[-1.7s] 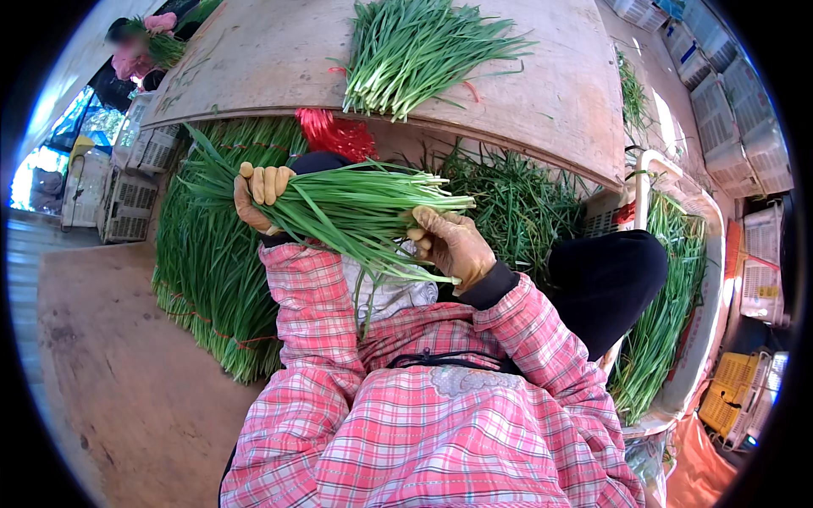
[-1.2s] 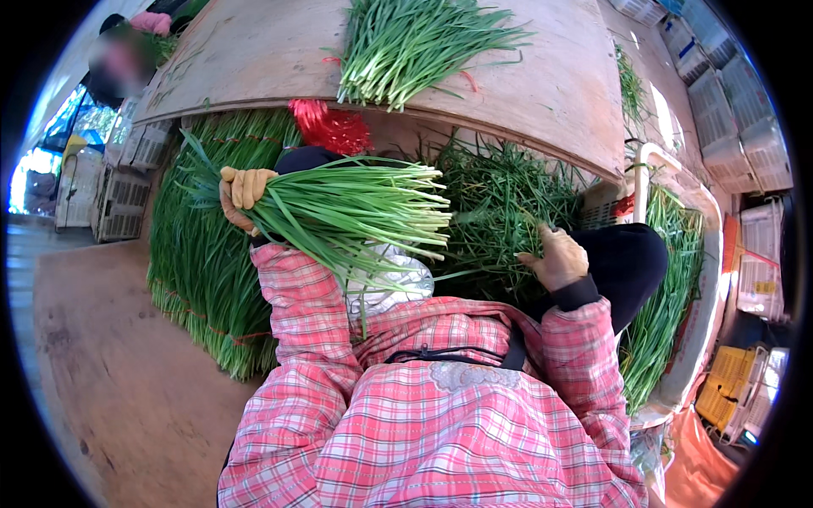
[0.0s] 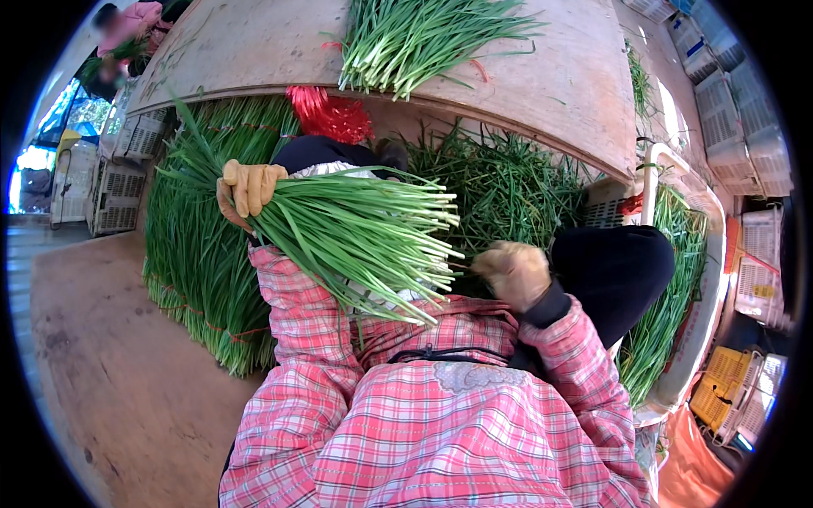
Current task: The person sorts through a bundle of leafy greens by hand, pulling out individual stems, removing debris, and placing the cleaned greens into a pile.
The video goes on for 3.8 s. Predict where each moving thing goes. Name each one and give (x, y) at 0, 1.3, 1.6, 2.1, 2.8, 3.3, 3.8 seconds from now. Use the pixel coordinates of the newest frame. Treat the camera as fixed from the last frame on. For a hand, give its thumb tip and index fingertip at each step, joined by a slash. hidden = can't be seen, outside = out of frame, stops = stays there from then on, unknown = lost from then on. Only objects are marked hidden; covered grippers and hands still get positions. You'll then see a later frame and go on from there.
right hand: (479, 270)/(481, 265) (420, 239)/(414, 221) (480, 276)/(475, 266) (424, 202)/(429, 197) (426, 237)/(424, 226) (459, 202)/(463, 180) (450, 198)/(438, 203)

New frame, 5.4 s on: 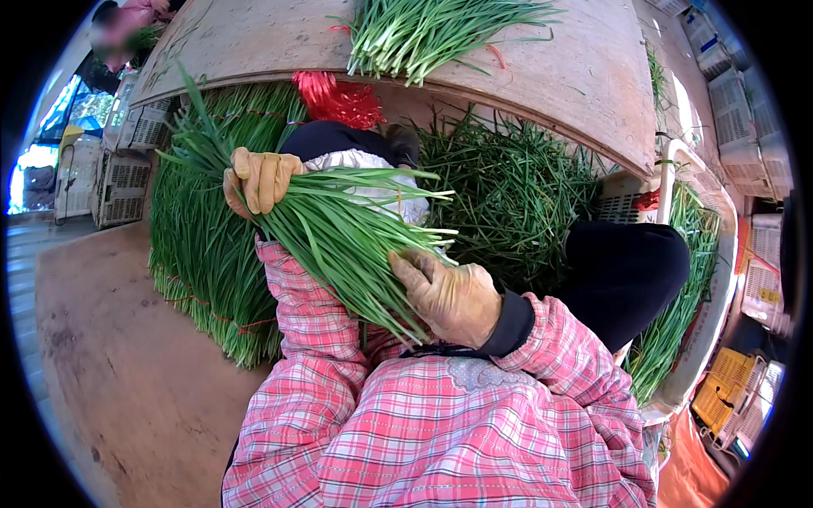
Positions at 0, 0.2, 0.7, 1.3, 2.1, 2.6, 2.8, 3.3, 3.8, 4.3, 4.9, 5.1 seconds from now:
large bunch of garlic chives: (330, 224) (331, 226) (331, 223) (332, 226) (354, 204) (344, 212) (339, 215) (342, 215) (336, 214) (325, 215) (331, 218) (332, 215)
small sprig of chive stems: hidden hidden hidden (488, 243) (483, 104) (371, 164) (365, 167) (373, 168) (380, 120) (419, 20) hidden hidden
left hand: (228, 177)/(240, 184) (221, 192)/(233, 190) (229, 188)/(239, 187) (229, 215)/(229, 194) (257, 151)/(288, 90) (261, 164)/(268, 138) (249, 153)/(264, 140) (253, 154)/(267, 140) (247, 163)/(262, 112) (243, 172)/(257, 116) (238, 220)/(229, 188) (227, 192)/(230, 189)
right hand: (417, 291)/(397, 253) (469, 290)/(460, 278) (395, 222)/(390, 216) (545, 221)/(537, 226) (595, 121)/(587, 114) (515, 173)/(515, 166) (494, 183)/(500, 175) (540, 220)/(549, 216) (463, 159)/(460, 151) (414, 47)/(414, 57) (497, 237)/(494, 247) (474, 237)/(474, 213)

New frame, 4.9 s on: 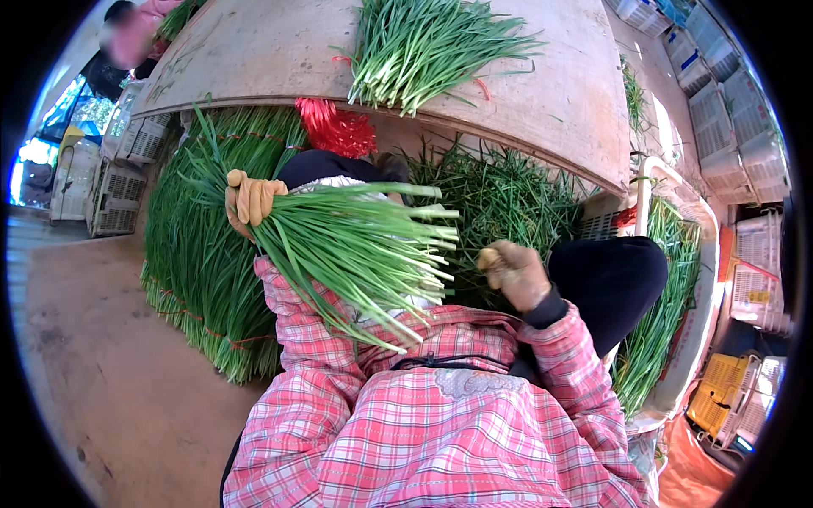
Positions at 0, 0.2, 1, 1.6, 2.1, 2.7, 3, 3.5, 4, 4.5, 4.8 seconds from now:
left hand: (243, 232)/(237, 200) (233, 205)/(238, 201) (241, 218)/(237, 198) (243, 228)/(239, 199) (245, 232)/(236, 198) (244, 235)/(236, 203) (232, 201)/(238, 202) (237, 227)/(238, 212) (240, 225)/(239, 204) (231, 230)/(230, 214) (231, 230)/(232, 210)
right hand: (484, 255)/(481, 264) (463, 254)/(463, 233) (421, 225)/(413, 209) (380, 240)/(367, 211) (390, 203)/(390, 190) (532, 220)/(531, 219) (432, 214)/(436, 188) (510, 217)/(511, 212) (433, 206)/(429, 201) (445, 226)/(416, 219) (430, 231)/(415, 233)

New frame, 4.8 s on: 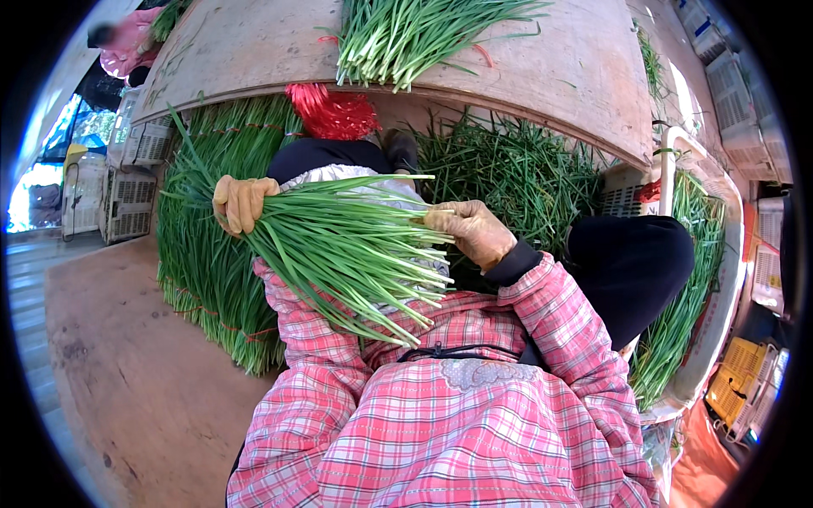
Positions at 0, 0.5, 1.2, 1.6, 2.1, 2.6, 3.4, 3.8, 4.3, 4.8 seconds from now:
right hand: (433, 215)/(418, 218) (427, 211)/(423, 211) (455, 221)/(457, 213) (429, 224)/(423, 212) (431, 245)/(430, 247) (437, 207)/(433, 202) (485, 197)/(484, 204) (427, 233)/(415, 219) (439, 241)/(433, 231) (506, 229)/(513, 211)

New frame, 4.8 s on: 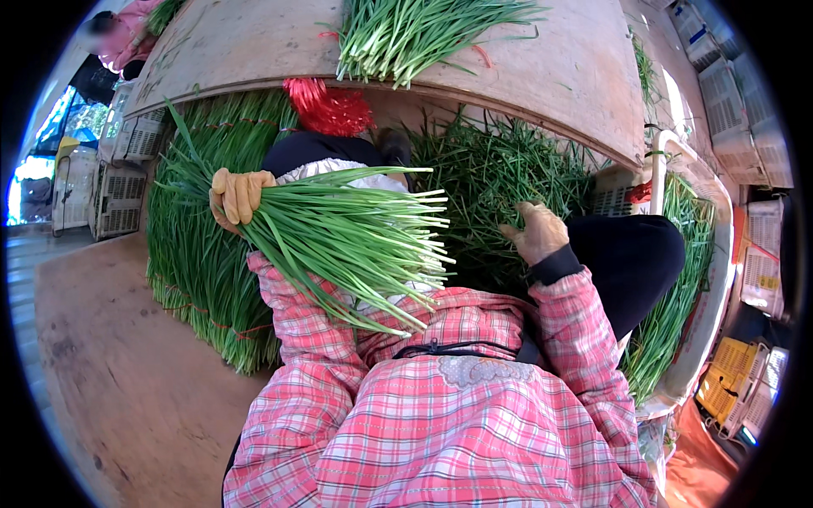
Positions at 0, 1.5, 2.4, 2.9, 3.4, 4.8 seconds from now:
left hand: (221, 213)/(222, 200) (228, 214)/(225, 192) (226, 199)/(226, 190) (225, 203)/(224, 192) (227, 199)/(225, 189) (236, 211)/(227, 183)
right hand: (501, 225)/(509, 208) (434, 230)/(431, 229) (441, 217)/(439, 214) (518, 208)/(518, 207) (469, 204)/(468, 199) (436, 203)/(437, 193)

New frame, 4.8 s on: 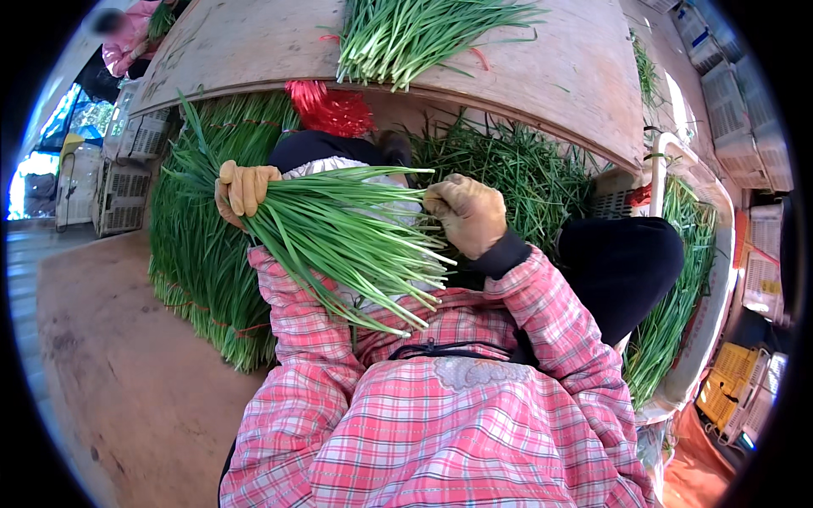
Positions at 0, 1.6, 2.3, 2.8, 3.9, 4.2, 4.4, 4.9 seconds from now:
large bunch of garlic chives: (324, 222) (335, 201) (330, 199) (335, 193) (317, 211) (310, 223) (321, 213) (339, 178)
heap of dark green leaf scraps: (511, 178) (511, 178) (511, 178) (511, 178) (502, 194) (497, 193) (500, 195) (534, 184)
left hand: (234, 216)/(225, 188) (224, 154)/(232, 136) (221, 152)/(224, 153) (221, 153)/(226, 144) (212, 168)/(213, 174) (208, 190)/(203, 175) (218, 181)/(216, 157) (232, 130)/(235, 143)
right hand: (430, 207)/(431, 197) (556, 184)/(542, 187) (413, 233)/(412, 206) (452, 237)/(465, 181) (488, 236)/(488, 220) (538, 169)/(540, 169) (538, 160)/(543, 154) (454, 207)/(445, 218)

